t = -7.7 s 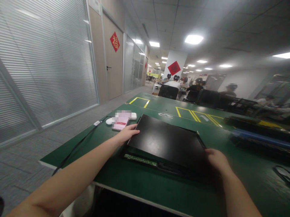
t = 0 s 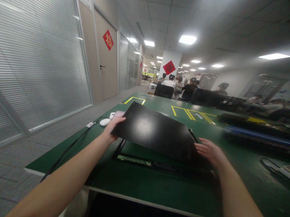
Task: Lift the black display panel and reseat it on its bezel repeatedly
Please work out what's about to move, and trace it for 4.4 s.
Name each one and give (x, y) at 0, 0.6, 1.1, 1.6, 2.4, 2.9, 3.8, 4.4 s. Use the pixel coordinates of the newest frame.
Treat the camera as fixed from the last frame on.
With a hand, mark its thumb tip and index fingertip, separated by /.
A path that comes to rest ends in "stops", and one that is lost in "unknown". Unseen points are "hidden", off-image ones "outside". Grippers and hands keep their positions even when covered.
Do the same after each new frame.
black display panel: (155, 133) (157, 133) (161, 137) (162, 139) (161, 139) (162, 139) (163, 140) (161, 143)
left hand: (127, 120)/(130, 115) (129, 121)/(132, 117) (134, 127)/(137, 120) (135, 128)/(138, 122) (135, 129)/(136, 125) (135, 130)/(135, 124) (137, 130)/(139, 125) (134, 133)/(135, 134)
right hand: (201, 143)/(199, 139) (202, 143)/(201, 142) (204, 144)/(204, 143) (204, 144)/(204, 144) (202, 146)/(200, 147) stops

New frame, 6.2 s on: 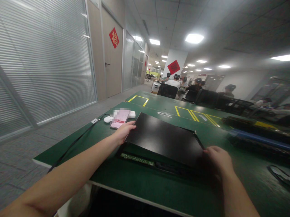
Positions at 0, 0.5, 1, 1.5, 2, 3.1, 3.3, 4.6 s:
left hand: (137, 128)/(141, 121) (137, 129)/(140, 121) (137, 129)/(141, 122) (135, 130)/(138, 131) (131, 132)/(136, 132) (134, 131)/(135, 132) (135, 132)/(135, 133) (132, 154)/(146, 141)

